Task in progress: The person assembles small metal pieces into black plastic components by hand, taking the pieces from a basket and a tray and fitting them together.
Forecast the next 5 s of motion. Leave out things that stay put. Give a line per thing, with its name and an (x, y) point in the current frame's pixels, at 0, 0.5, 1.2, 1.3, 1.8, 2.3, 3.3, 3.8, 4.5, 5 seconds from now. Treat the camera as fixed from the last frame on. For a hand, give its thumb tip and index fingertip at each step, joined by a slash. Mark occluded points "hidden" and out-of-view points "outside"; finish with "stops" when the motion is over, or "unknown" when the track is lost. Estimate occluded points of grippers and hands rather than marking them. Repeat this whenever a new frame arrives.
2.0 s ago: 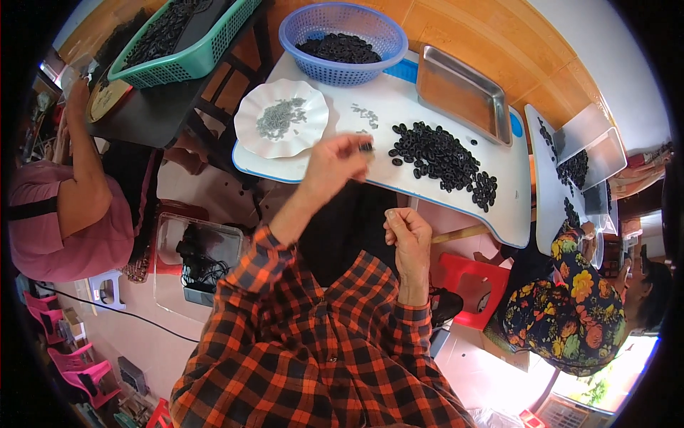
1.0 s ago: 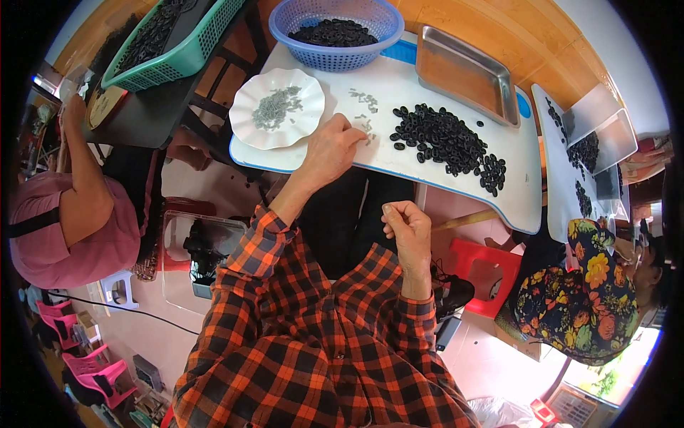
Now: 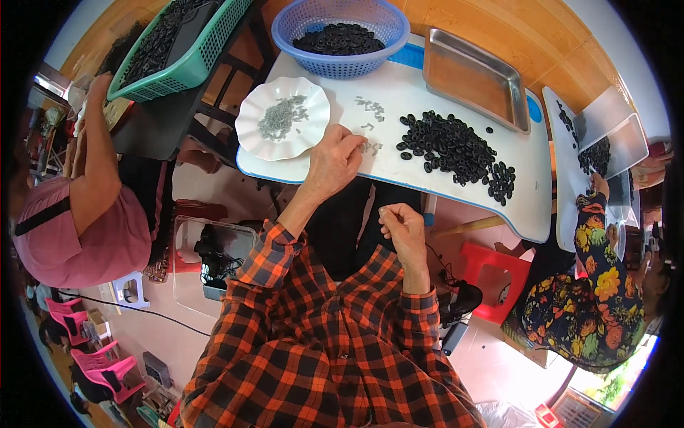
small gray metal piece: hidden hidden (354, 141) (354, 141) (357, 144) (367, 166) (387, 215) (390, 205) stops
left hand: (354, 147)/(359, 138) (365, 151)/(366, 132) (346, 148)/(351, 138) (347, 149)/(352, 139) (351, 152)/(352, 142) (355, 160)/(355, 154) (384, 213)/(388, 209) (387, 205)/(389, 206) stops
right hand: (384, 210)/(381, 212) (380, 206)/(377, 210) (374, 203)/(372, 206) (371, 204)/(368, 206) (358, 203)/(356, 207) (369, 206)/(368, 205) (395, 204)/(396, 202) (451, 192)/(457, 185) (448, 187)/(452, 179) (447, 188)/(452, 183)

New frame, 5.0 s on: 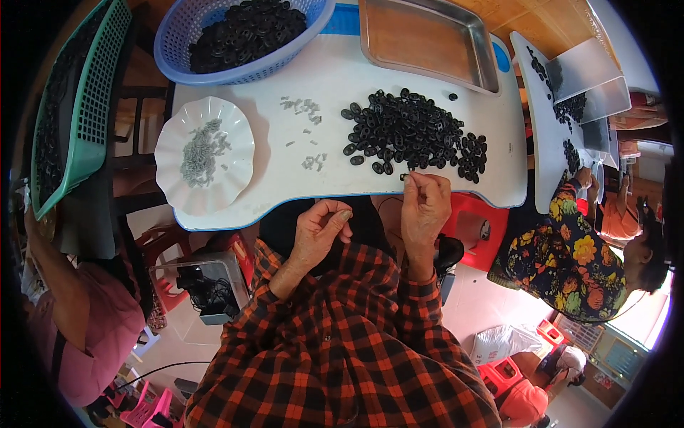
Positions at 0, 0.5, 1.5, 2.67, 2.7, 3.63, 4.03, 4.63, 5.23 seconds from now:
small black plastic insert: (404, 177) (406, 172) (400, 179) (358, 201) (358, 201) (356, 200) (357, 200) (356, 200) (350, 201)
right hand: (410, 181)/(414, 174) (407, 182)/(413, 172) (408, 181)/(402, 181) (367, 207)/(365, 197) (367, 207)/(365, 197) (365, 207)/(363, 197) (366, 207)/(364, 197) (364, 208)/(364, 200) (355, 209)/(356, 206)

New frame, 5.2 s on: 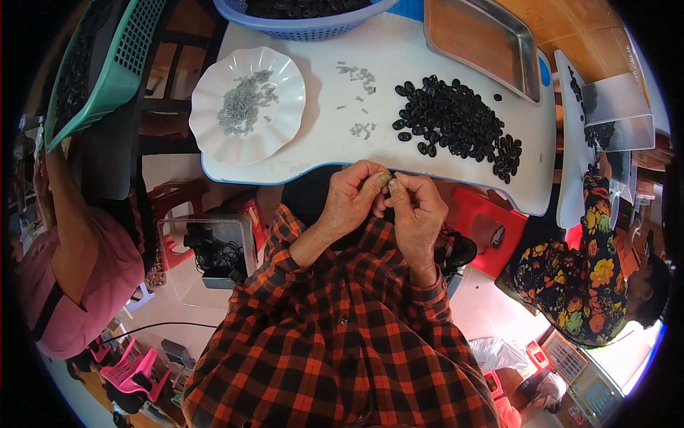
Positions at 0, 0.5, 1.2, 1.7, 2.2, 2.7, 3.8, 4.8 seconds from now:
small black plastic insert: (392, 175) (393, 175) (390, 174) (395, 175) (405, 174) (416, 176) (412, 180) (404, 178)
black oval plastic shell: (405, 136) (405, 136) (405, 136) (405, 136) (405, 136) hidden (390, 168) (388, 173)
left hand: (382, 174)/(387, 181) (382, 174)/(387, 178) (382, 176)/(385, 180) (344, 141)/(345, 134) (386, 139)/(384, 131) (405, 147)/(403, 135) (379, 165)/(398, 155) (386, 185)/(393, 160)
right hand: (396, 184)/(397, 182) (402, 182)/(401, 177) (397, 183)/(396, 175) (396, 180)/(396, 178) (409, 179)/(408, 177) (418, 181)/(416, 178) (425, 186)/(422, 175) (413, 187)/(414, 175)

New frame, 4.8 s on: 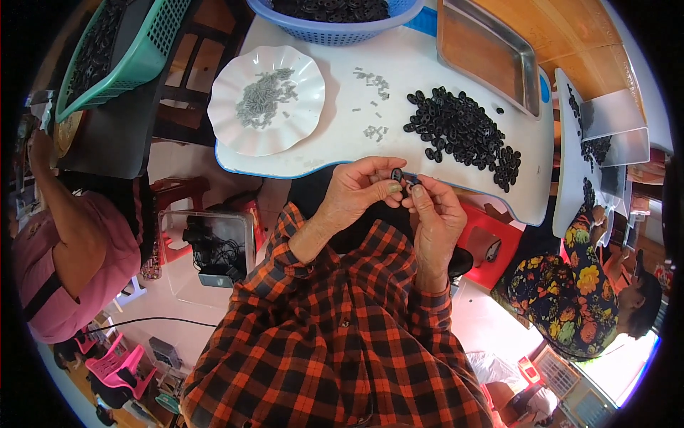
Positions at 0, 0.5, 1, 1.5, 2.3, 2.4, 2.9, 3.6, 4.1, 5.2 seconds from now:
small black plastic insert: (411, 180) (408, 179) (404, 180) (401, 182) (400, 183) (400, 183) (396, 184) (390, 187) (388, 191) (388, 199)
black oval plastic shell: (397, 174) (396, 177) (396, 180) (395, 182) (395, 183) (395, 183) (392, 184) (389, 187) (387, 191) (387, 199)
left hand: (394, 186)/(402, 163) (393, 188)/(402, 166) (392, 191)/(402, 168) (391, 189)/(399, 171) (391, 192)/(398, 174) (391, 192)/(398, 174) (388, 192)/(396, 177) (385, 196)/(393, 178) (385, 200)/(392, 182) (386, 208)/(393, 195)
right hand: (421, 188)/(421, 178) (415, 189)/(416, 178) (412, 190)/(412, 180) (409, 191)/(411, 181) (406, 191)/(407, 182) (406, 191)/(407, 182) (402, 190)/(403, 181) (399, 190)/(395, 190) (400, 192)/(395, 192) (397, 198)/(396, 202)

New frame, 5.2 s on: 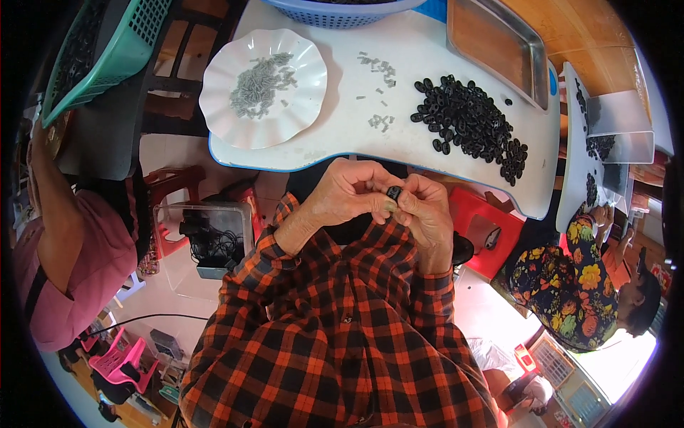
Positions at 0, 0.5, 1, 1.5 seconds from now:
small black plastic insert: (394, 193) (396, 183) (380, 100) hidden
black oval plastic shell: (393, 193) (395, 183) (379, 100) hidden
left hand: (392, 202)/(400, 188) (392, 194)/(400, 173) (383, 112)/(381, 91) (360, 74)/(359, 58)
right hand: (403, 191)/(402, 195) (410, 183)/(402, 189) (403, 177)/(400, 180) (395, 176)/(390, 176)

